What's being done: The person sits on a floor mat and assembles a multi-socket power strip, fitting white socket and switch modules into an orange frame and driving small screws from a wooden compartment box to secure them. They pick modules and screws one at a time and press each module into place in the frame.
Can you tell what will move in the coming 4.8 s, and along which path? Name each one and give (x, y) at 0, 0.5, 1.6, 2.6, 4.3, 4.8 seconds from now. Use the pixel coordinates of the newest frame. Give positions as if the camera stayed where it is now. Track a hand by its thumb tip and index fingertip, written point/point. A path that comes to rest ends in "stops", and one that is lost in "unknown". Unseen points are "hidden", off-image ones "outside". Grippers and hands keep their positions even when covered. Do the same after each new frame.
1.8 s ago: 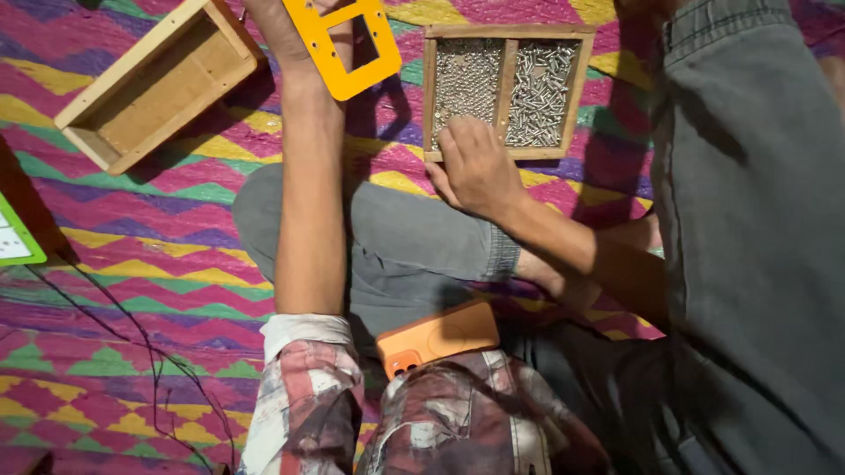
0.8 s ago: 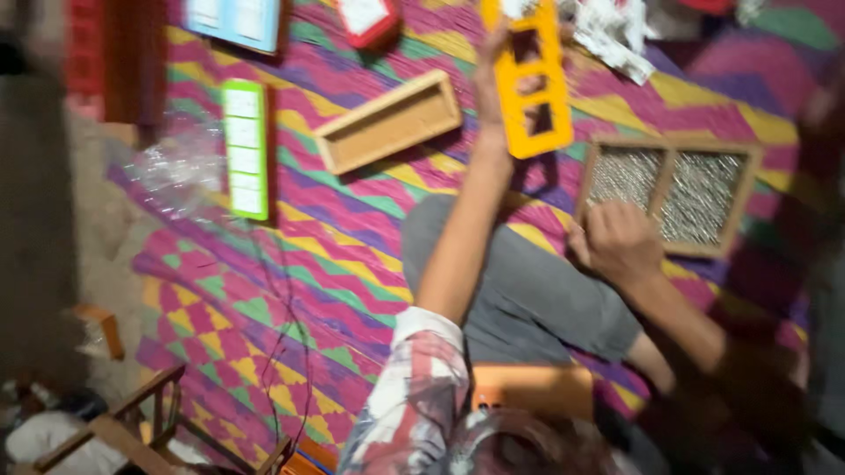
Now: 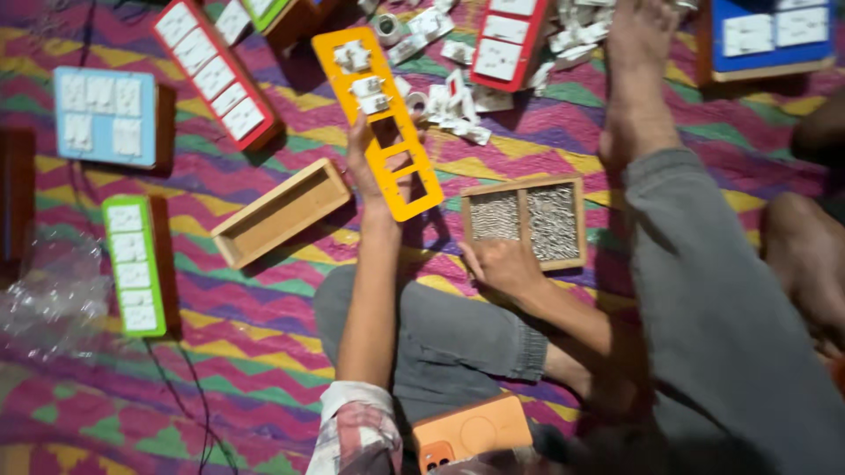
orange power strip frame: (378, 123) (368, 124) (364, 138) (385, 165) hidden hidden
left hand: (356, 120)/(390, 105) (343, 121)/(378, 103) (338, 124)/(375, 105) (366, 163)/(389, 143) unknown
right hand: (456, 247)/(475, 255) outside (588, 31)/outside outside (521, 274)/(529, 266) (514, 305)/(505, 294)

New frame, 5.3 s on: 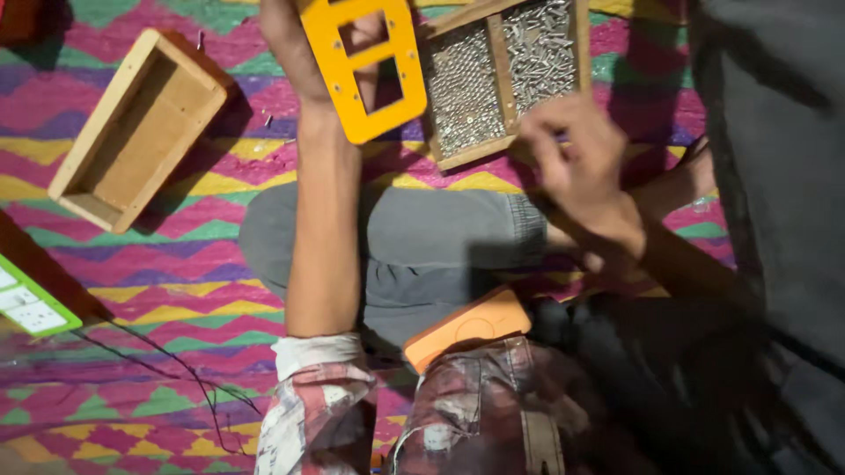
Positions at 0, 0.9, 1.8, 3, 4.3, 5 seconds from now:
orange power strip frame: (363, 59) (524, 75) (515, 68) (511, 68) (520, 15) outside
left hand: outside (495, 56)/(545, 49) (474, 46)/(532, 27) (472, 46)/(531, 36) (485, 55)/outside outside
right hand: (529, 119)/(533, 116) (564, 61)/(578, 45) (543, 81)/(572, 47) (541, 81)/(570, 57) (535, 89)/(562, 4) (667, 38)/(655, 13)

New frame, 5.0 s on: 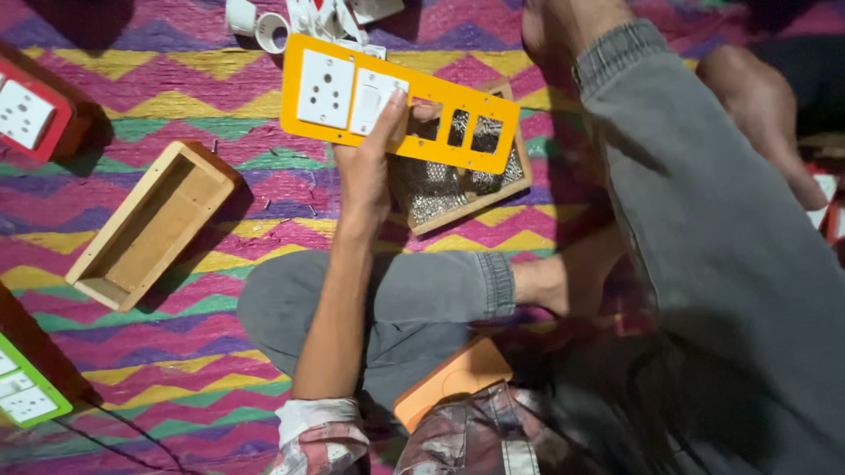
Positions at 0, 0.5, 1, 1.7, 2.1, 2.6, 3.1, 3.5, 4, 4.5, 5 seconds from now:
orange power strip frame: (399, 106) (371, 95) (384, 85) (409, 56) (412, 63) (396, 55) (387, 74) (388, 80) (396, 73) (410, 59) (401, 60)
white switch module: hidden hidden hidden (438, 35) (428, 58) hidden hidden hidden hidden hidden hidden
white socket module: hidden hidden hidden hidden hidden hidden hidden hidden hidden (439, 79) (418, 64)
left hand: (399, 98)/(398, 97) (363, 83)/(358, 73) (353, 69)/(354, 59) (368, 58)/(397, 55) (379, 60)/(403, 72) (364, 62)/(388, 62) (359, 61)/(365, 48) (361, 65)/(368, 60) (378, 65)/(378, 50) (390, 59)/(401, 53) (414, 84)/(400, 64)

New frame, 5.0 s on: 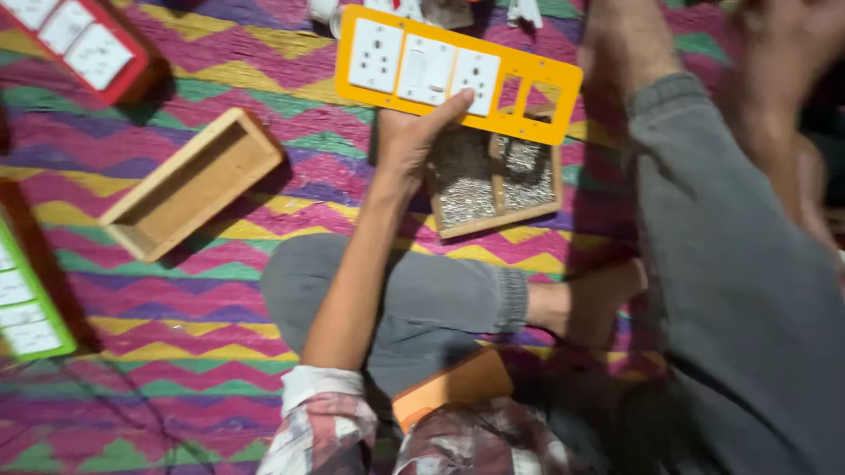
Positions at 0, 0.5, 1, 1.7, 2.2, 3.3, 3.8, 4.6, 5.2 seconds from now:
orange power strip frame: (458, 75) (441, 99) (446, 117) (463, 125) (474, 140) (474, 131) (494, 178) (394, 129) (395, 139)
white socket module: (474, 82) (461, 100) (467, 119) (486, 132) (502, 168) (493, 140) (507, 181) hidden hidden
left hand: (468, 100)/(455, 79) (457, 115)/(441, 92) (461, 131)/(446, 108) (475, 149)/(463, 127) (492, 183)/(485, 156) (471, 121)/(413, 66) (487, 215)/(518, 159) (333, 71)/(379, 78) (342, 73)/(380, 90)
right hand: (707, 11)/outside (530, 192)/(540, 169) (522, 196)/(524, 185) (527, 190)/(534, 185) (538, 163)/(545, 165) (550, 153)/(533, 178) (555, 154)/(542, 179) (462, 229)/(460, 211) (451, 229)/(457, 211)

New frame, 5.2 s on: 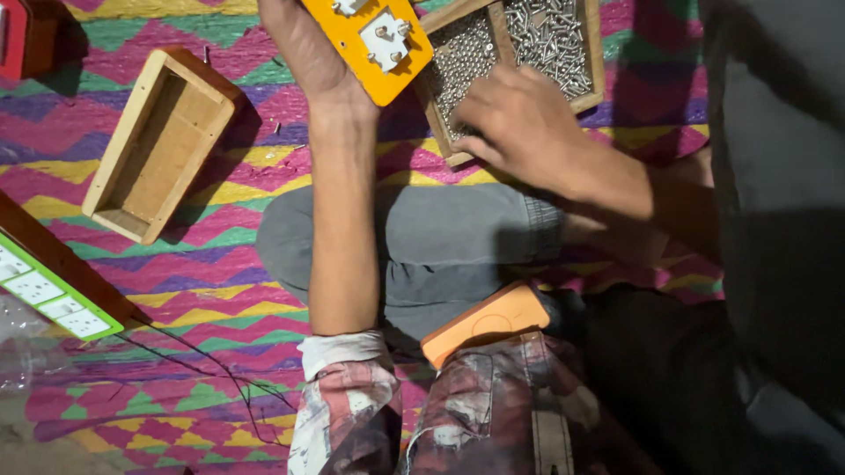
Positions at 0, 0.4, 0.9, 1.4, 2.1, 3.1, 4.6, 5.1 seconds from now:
orange power strip frame: (370, 37) (373, 37) (384, 36) (480, 41) (498, 39) (496, 35) (493, 30) (504, 11)
right hand: (463, 144)/(467, 120) (471, 109)/(465, 72) (476, 106)/(475, 92) (543, 3)/outside outside (526, 22)/outside (530, 27)/outside (535, 57)/outside

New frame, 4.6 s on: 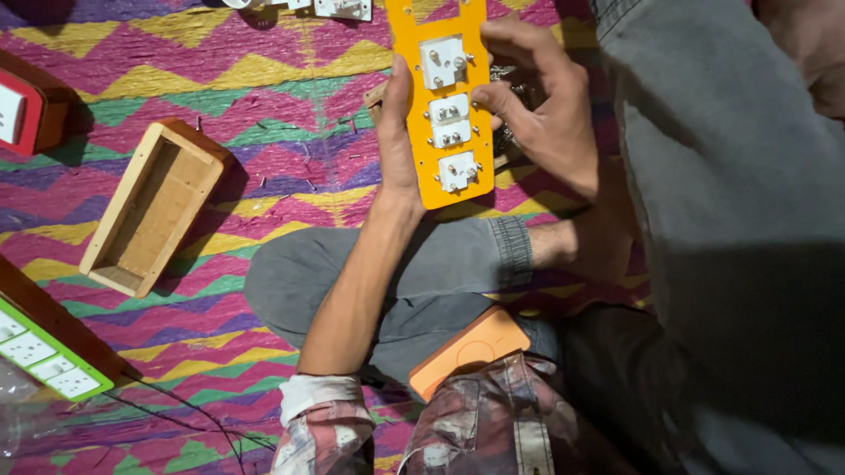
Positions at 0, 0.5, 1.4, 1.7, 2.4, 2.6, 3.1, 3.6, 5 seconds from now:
orange power strip frame: (446, 90) (454, 74) (432, 85) (433, 86) (437, 86) (444, 86) (452, 87) (459, 90) (477, 67)
white socket module: (444, 62) (447, 36) (432, 68) (433, 70) (438, 74) (444, 75) (452, 83) (459, 85) (408, 90)
left hand: (386, 69)/(460, 53) (416, 57)/(405, 19) (430, 62)/(412, 26) (435, 63)/(416, 25) (443, 68)/(422, 30) (451, 70)/(426, 33) (461, 75)/(439, 38) (466, 78)/(444, 42) (450, 121)/(399, 77)
right hand: (476, 86)/(493, 32) (484, 109)/(479, 57) (501, 116)/(497, 97) (493, 105)/(505, 96) (495, 90)/(486, 76) (491, 87)/(486, 74) (485, 86)/(490, 72) (490, 89)/(483, 72) (559, 55)/(485, 49)

